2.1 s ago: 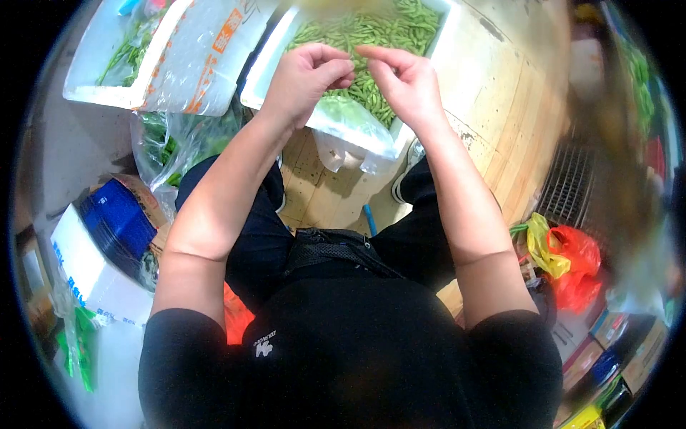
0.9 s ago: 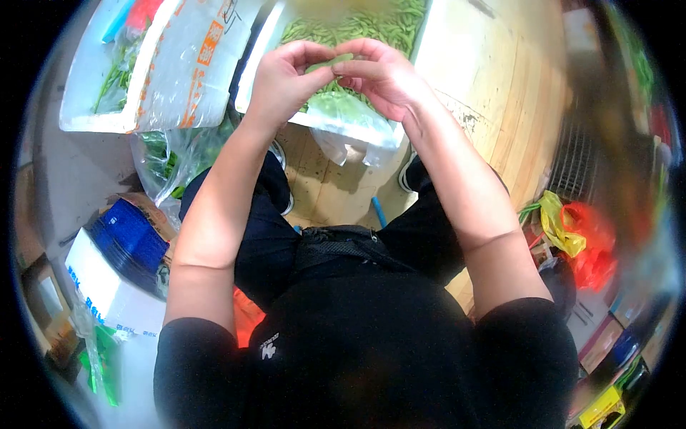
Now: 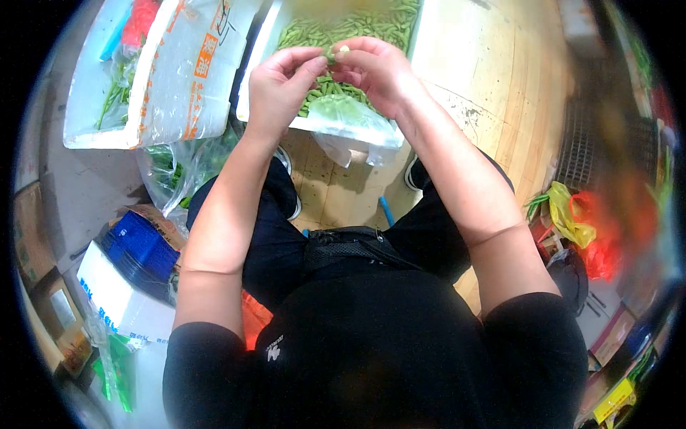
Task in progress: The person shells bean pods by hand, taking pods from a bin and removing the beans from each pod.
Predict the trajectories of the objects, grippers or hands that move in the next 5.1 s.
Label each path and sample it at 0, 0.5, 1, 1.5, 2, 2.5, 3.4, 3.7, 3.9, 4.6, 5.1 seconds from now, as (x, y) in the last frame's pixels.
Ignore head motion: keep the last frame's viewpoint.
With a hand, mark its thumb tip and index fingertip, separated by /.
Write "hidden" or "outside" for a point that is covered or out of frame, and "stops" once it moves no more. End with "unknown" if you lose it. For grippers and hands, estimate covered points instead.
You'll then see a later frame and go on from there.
green bean pod: (330, 56) (318, 64) (321, 47) (329, 53) (334, 50) (332, 48) (339, 50) (336, 52) (335, 54) (320, 45) (322, 51)
left hand: (322, 62)/(320, 55) (320, 70)/(317, 53) (319, 58)/(318, 49) (333, 72)/(327, 62) (326, 64)/(330, 59) (326, 60)/(326, 51) (322, 60)/(328, 52) stops
right hand: (339, 56)/(336, 51) (336, 59)/(332, 54) (353, 44)/(345, 40) (339, 56)/(333, 49) (342, 53)/(333, 42) (342, 45)/(339, 47) (345, 48)/(345, 54) (349, 47)/(351, 55) (347, 51)/(347, 54) (335, 70)/(333, 60) (342, 63)/(338, 50)

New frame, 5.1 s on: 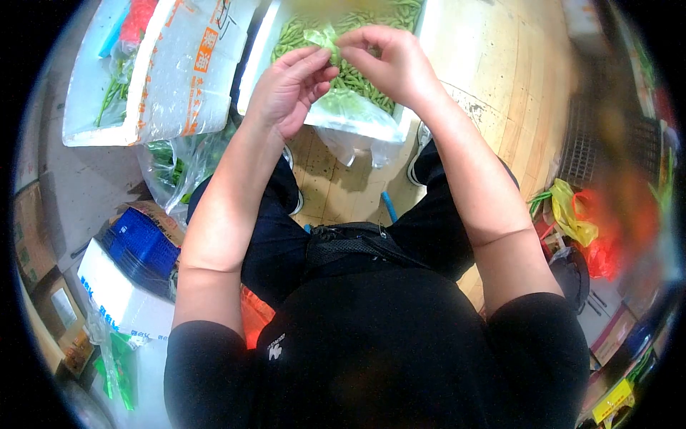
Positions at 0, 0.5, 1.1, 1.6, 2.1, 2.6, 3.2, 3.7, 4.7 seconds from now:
green bean pod: (325, 44) (326, 49) (326, 46) (365, 51) hidden hidden hidden hidden hidden
left hand: (321, 54)/(325, 52) (325, 62)/(331, 62) (322, 54)/(327, 58) (225, 29)/(231, 26) (218, 55)/(228, 42) (352, 144)/(349, 147) (304, 83)/(321, 97) (339, 104)/(345, 127) (329, 154)/(329, 156)
right hand: (345, 57)/(342, 43) (342, 66)/(342, 50) (339, 53)/(335, 45) (371, 34)/(358, 31) (417, 8)/(408, 12) (470, 6)/(463, 1) (404, 58)/(390, 53) (334, 111)/(335, 112) (370, 126)/(370, 128)

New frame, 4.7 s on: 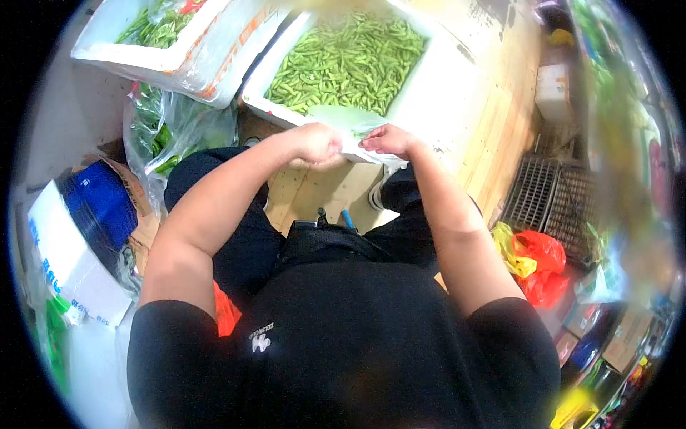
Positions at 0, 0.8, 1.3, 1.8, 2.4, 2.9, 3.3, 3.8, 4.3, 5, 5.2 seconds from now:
handful of green bean pods: hidden hidden (372, 93) (365, 89) (347, 78) (347, 67) (352, 50) (362, 60) (323, 37) (252, 6) (299, 17)
green bean pod: hidden hidden hidden hidden (378, 56) (395, 52) (390, 51) (395, 54) (389, 55) hidden hidden
left hand: (332, 154)/(330, 156) (339, 138)/(347, 122) (338, 144)/(342, 131) (353, 56)/(365, 67) (349, 45)/(368, 56) (357, 47)/(363, 47) (376, 54)/(376, 41) (389, 60)/(387, 54) (375, 55)/(375, 63) outside outside
right hand: (366, 141)/(364, 143) (373, 82)/(370, 71) (370, 93)/(368, 85) (375, 64)/(369, 52) (388, 52)/(377, 47) (411, 49)/(392, 40) (404, 56)/(393, 45) (404, 56)/(395, 51) (407, 56)/(399, 50) (416, 94)/(408, 84) (427, 98)/(419, 87)

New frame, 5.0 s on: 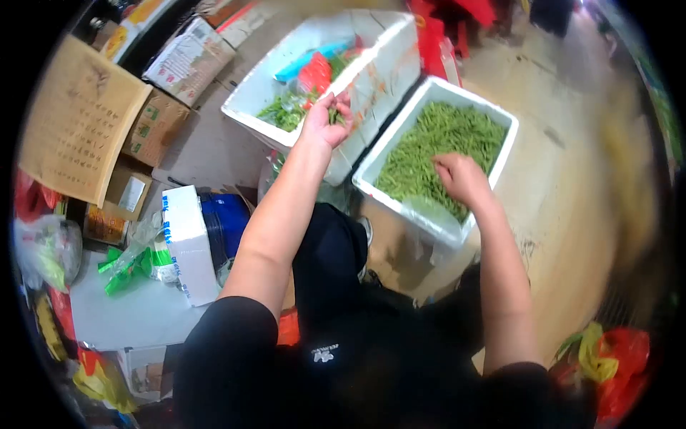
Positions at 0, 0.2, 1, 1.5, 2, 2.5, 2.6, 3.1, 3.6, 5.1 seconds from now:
handful of green bean pods: (333, 114) (360, 121) (415, 136) (412, 158) (412, 166) hidden hidden hidden hidden (408, 168)
green bean pod: hidden hidden (424, 135) (429, 151) (431, 143) (442, 151) (439, 156) (430, 166) (420, 183) (437, 148)
left hand: (330, 93)/(342, 94) (355, 101)/(366, 101) (416, 113)/(432, 112) (417, 141)/(429, 141) (420, 148)/(426, 147) (436, 159)/(439, 155) (436, 163)/(439, 156) (427, 172)/(429, 168) (422, 186)/(419, 187) (423, 152)/(429, 150)
right hand: (442, 168)/(438, 161) (449, 169)/(446, 161) (433, 153)/(435, 137) (439, 159)/(439, 144) (440, 152)/(440, 145) (444, 156)/(445, 145) (443, 159)/(444, 149) (437, 172)/(434, 162) (427, 187)/(435, 187) (443, 145)/(439, 147)

